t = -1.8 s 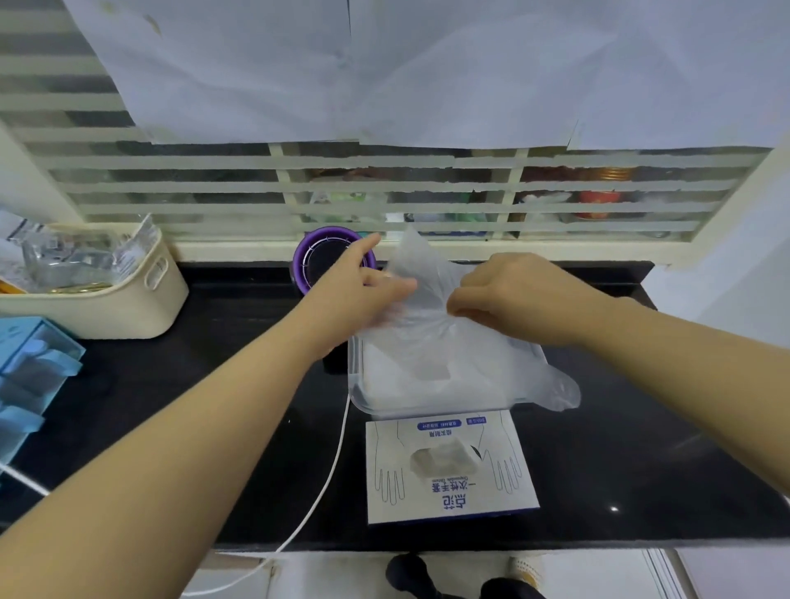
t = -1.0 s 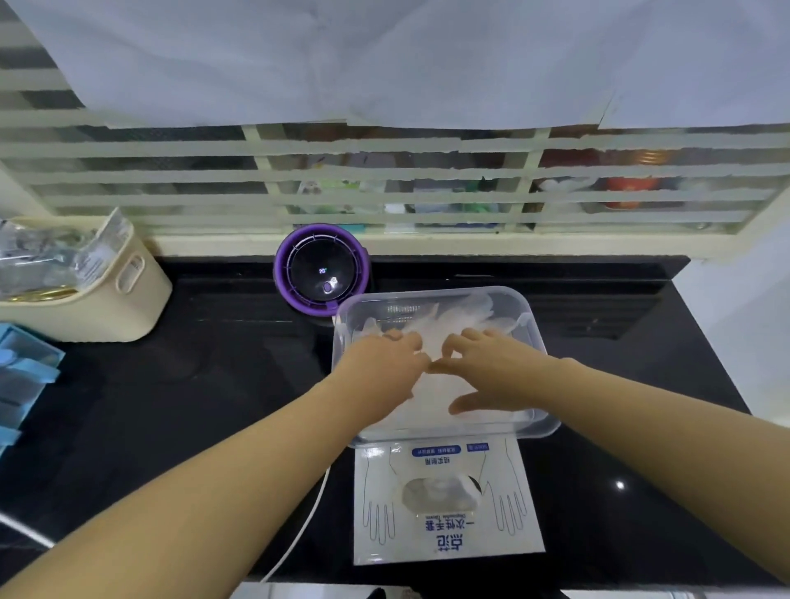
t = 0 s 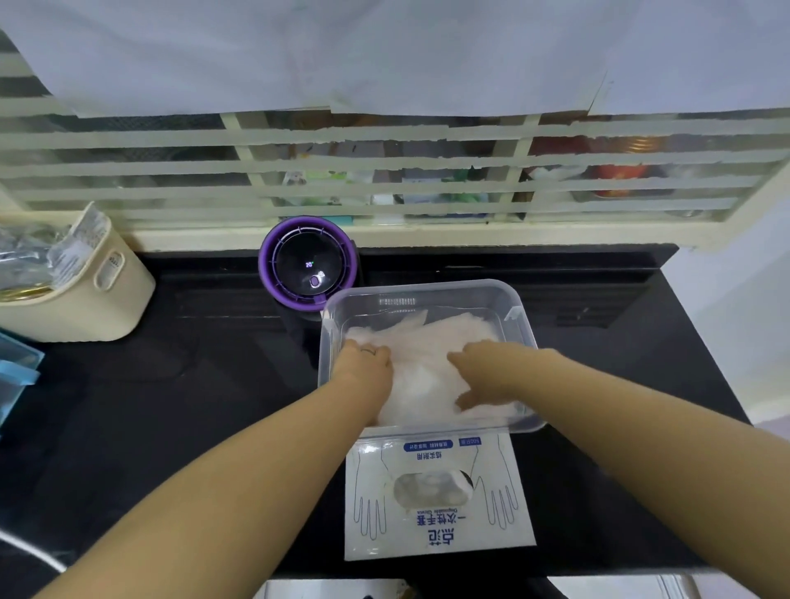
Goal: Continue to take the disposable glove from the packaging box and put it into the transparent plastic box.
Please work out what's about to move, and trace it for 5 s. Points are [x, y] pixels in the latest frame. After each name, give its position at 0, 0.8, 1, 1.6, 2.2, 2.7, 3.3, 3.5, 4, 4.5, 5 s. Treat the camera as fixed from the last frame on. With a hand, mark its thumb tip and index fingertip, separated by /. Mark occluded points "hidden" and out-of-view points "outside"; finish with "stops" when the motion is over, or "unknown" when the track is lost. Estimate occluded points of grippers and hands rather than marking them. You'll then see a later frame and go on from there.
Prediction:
clear disposable plastic glove: hidden hidden hidden hidden [409, 491] [410, 500] [418, 475] [447, 409] [444, 380] [421, 351] [409, 282]
left hand: [371, 398]/[386, 351] [361, 475]/[393, 469] [380, 522]/[407, 476] [381, 533]/[410, 483] [380, 532]/[412, 477] [378, 533]/[408, 475] [378, 540]/[393, 476] [384, 538]/[413, 473] [391, 298]/[385, 261] [353, 285]/[365, 309] [383, 260]/[369, 205]
right hand: [453, 404]/[454, 362] [483, 497]/[433, 490] [466, 499]/[444, 494] [458, 530]/[439, 502] [431, 478]/[397, 473] [421, 486]/[425, 488] [426, 427]/[424, 434] [466, 354]/[448, 353] [429, 321]/[416, 313] [410, 303]/[395, 301] [415, 253]/[377, 207]

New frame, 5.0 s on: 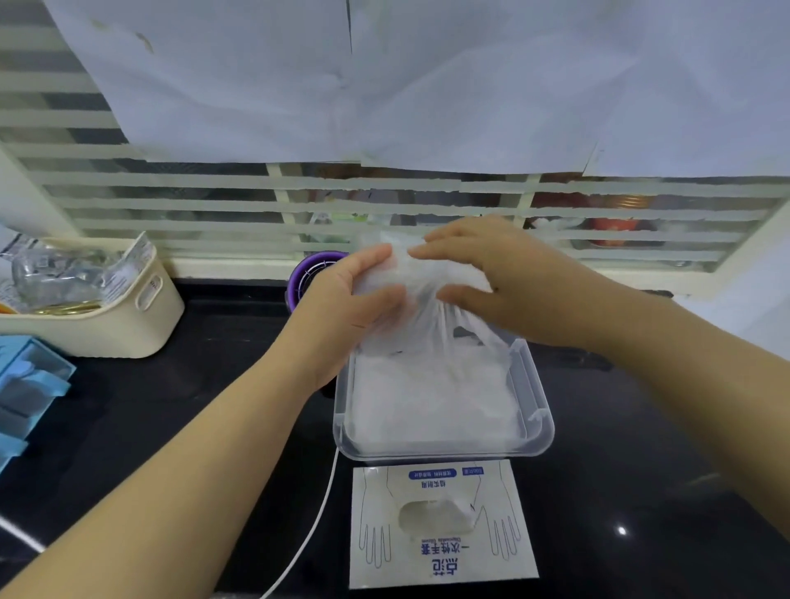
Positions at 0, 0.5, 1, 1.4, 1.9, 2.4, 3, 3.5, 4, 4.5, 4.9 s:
clear disposable plastic glove: [426, 309] [426, 380] [425, 386] [429, 390] [430, 387] [430, 387] [430, 387] [430, 387] [430, 387] hidden hidden
clear disposable plastic glove: hidden hidden hidden hidden hidden hidden hidden hidden [414, 514] [420, 475] [467, 396]
left hand: [404, 289]/[393, 243] [383, 375]/[387, 314] [395, 430]/[398, 374] [386, 425]/[404, 371] [393, 423]/[398, 389] [394, 475]/[413, 465] [387, 571]/[417, 510] [388, 575]/[419, 515] [383, 574]/[413, 485] [380, 577]/[402, 492] [366, 401]/[397, 401]
right hand: [433, 283]/[402, 244] [424, 415]/[404, 363] [437, 428]/[443, 360] [442, 435]/[450, 386] [444, 385]/[435, 367] [479, 529]/[459, 528] [448, 530]/[435, 509] [466, 540]/[446, 524] [416, 511]/[420, 508] [441, 432]/[437, 441] [474, 309]/[465, 312]

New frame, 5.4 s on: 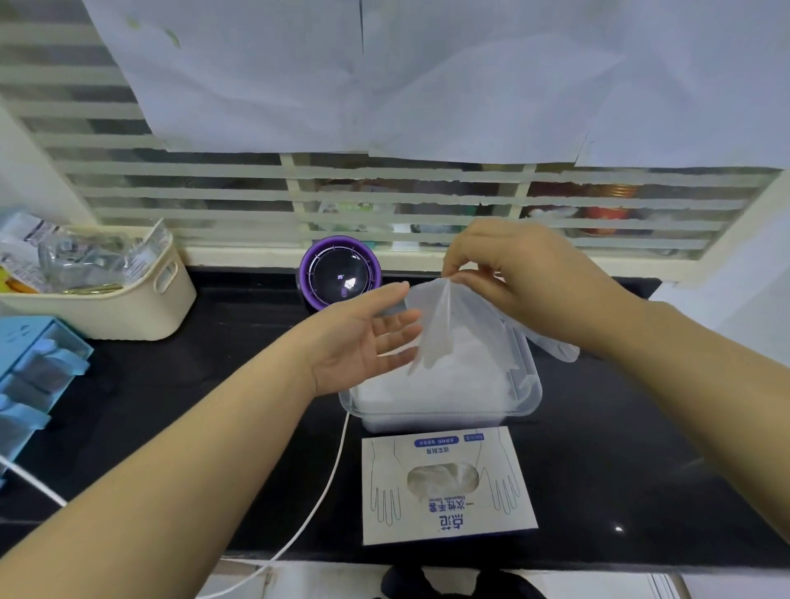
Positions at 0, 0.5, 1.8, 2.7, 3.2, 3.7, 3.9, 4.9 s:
clear disposable plastic glove: [467, 327] [460, 319] [436, 342] [431, 354] [428, 358] [431, 376] [437, 370] [431, 370]
left hand: [415, 289]/[419, 297] [423, 284]/[431, 299] [416, 357]/[424, 331] [418, 371]/[408, 348] [431, 396]/[426, 346] [410, 414]/[423, 355] [414, 407]/[421, 360] [407, 510]/[430, 461]
right hand: [452, 275]/[448, 275] [471, 271]/[464, 275] [416, 391]/[400, 334] [431, 399]/[433, 332] [426, 366]/[424, 328] [454, 408]/[445, 363] [458, 391]/[460, 361] [447, 480]/[424, 469]

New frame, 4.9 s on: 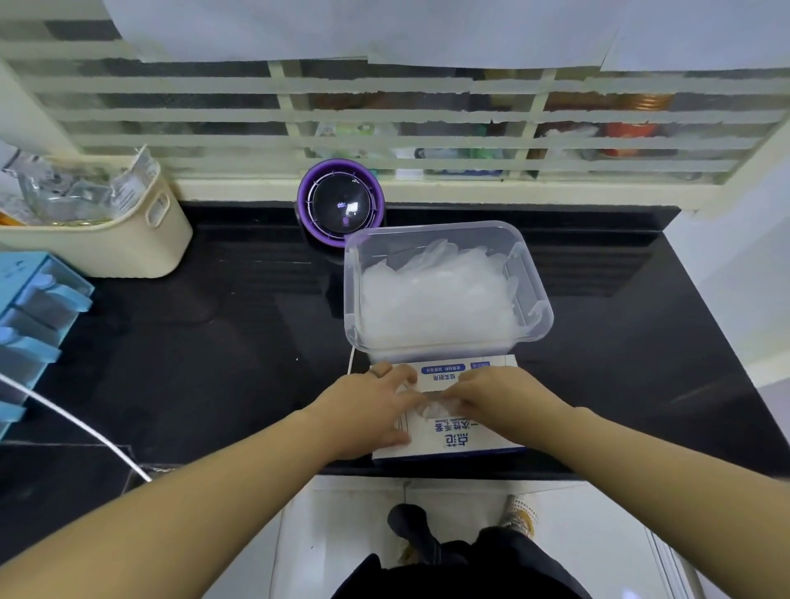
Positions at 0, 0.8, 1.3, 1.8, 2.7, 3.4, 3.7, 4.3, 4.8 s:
clear disposable plastic glove: [436, 406] [447, 324] [436, 259] [429, 225] [439, 226] [434, 270] [434, 284] [447, 293] [432, 299]
clear disposable plastic glove: [439, 406] [466, 339] [456, 266] [454, 231] [582, 205] [541, 273] [524, 291] [548, 223] [481, 295]
left hand: [415, 428]/[437, 385] [419, 425]/[430, 380] [422, 233]/[443, 239] [414, 240]/[427, 223] [416, 179]/[433, 167] [381, 235]/[392, 208] [381, 243]/[372, 188] [433, 322]/[412, 308] [403, 330]/[385, 301]
right hand: [453, 402]/[431, 393] [472, 283]/[472, 288] [471, 227]/[461, 231] [439, 268]/[434, 213] [564, 158]/[549, 168] [501, 237]/[515, 244] [479, 253]/[501, 264] [524, 165]/[549, 186] [460, 324]/[471, 328]

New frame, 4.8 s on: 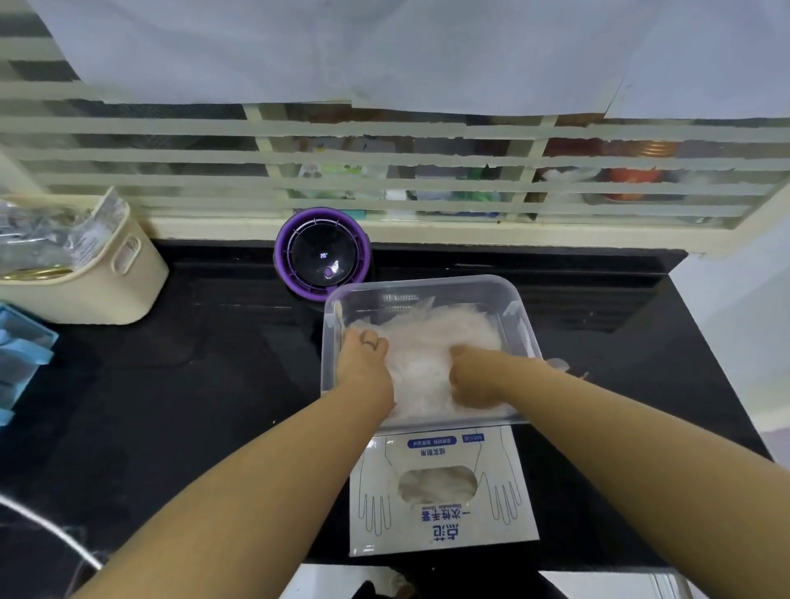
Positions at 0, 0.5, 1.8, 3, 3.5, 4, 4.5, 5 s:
clear disposable plastic glove: [422, 358] [431, 398] hidden hidden hidden hidden hidden hidden
clear disposable plastic glove: [475, 352] [514, 340] [424, 348] [430, 370] [430, 370] [430, 370] hidden hidden
clear disposable plastic glove: hidden hidden hidden [427, 493] [415, 488] [422, 501] [492, 428] [417, 346]
left hand: [390, 392]/[371, 355] [457, 381]/[441, 290] [425, 375]/[425, 334] [408, 375]/[431, 354] [394, 532]/[412, 435] [390, 538]/[413, 438] [367, 395]/[402, 403] [373, 323]/[385, 317]
right hand: [452, 387]/[464, 388] [493, 286]/[500, 323] [406, 409]/[399, 329] [452, 495]/[438, 486] [432, 489]/[404, 472] [423, 477]/[426, 478] [482, 354]/[462, 351] [433, 328]/[419, 277]

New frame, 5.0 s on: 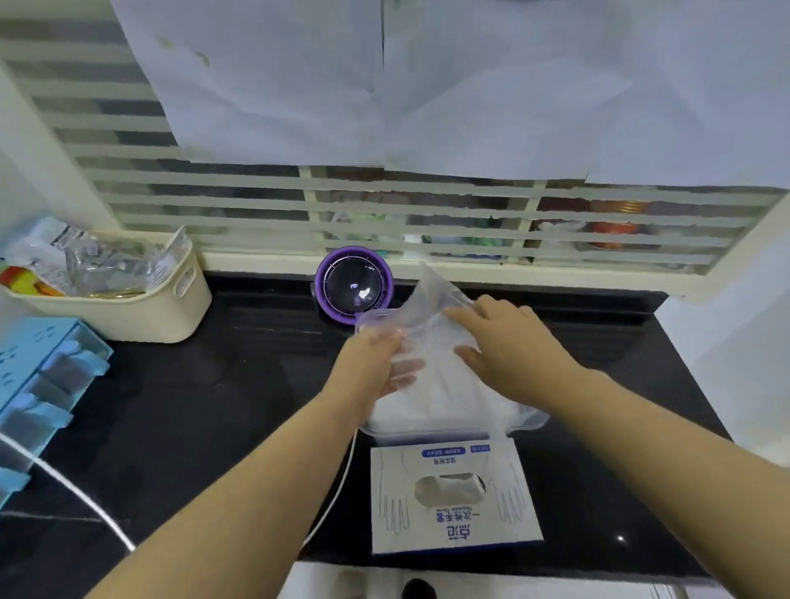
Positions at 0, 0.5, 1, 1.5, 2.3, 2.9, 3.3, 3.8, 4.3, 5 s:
clear disposable plastic glove: [438, 352] [423, 366] [442, 374] [441, 382] [448, 382] [448, 382] [448, 382] hidden hidden hidden
clear disposable plastic glove: [451, 490] [451, 490] [451, 490] [451, 490] [451, 490] [435, 491] [443, 489] [473, 365] [456, 366] [434, 379]
left hand: [401, 336]/[409, 333] [396, 327]/[381, 284] [424, 413]/[428, 360] [406, 422]/[417, 366] [430, 399]/[447, 393] [413, 519]/[435, 473] [413, 517]/[435, 460] [391, 398]/[422, 397] [382, 283]/[385, 282] [416, 404]/[407, 372]
right hand: [451, 339]/[439, 300] [439, 394]/[414, 348] [462, 410]/[445, 351] [466, 413]/[454, 363] [473, 487]/[448, 481] [452, 488]/[449, 486] [454, 468]/[458, 476] [494, 314]/[483, 314] [453, 329]/[445, 329] [443, 407]/[432, 343]

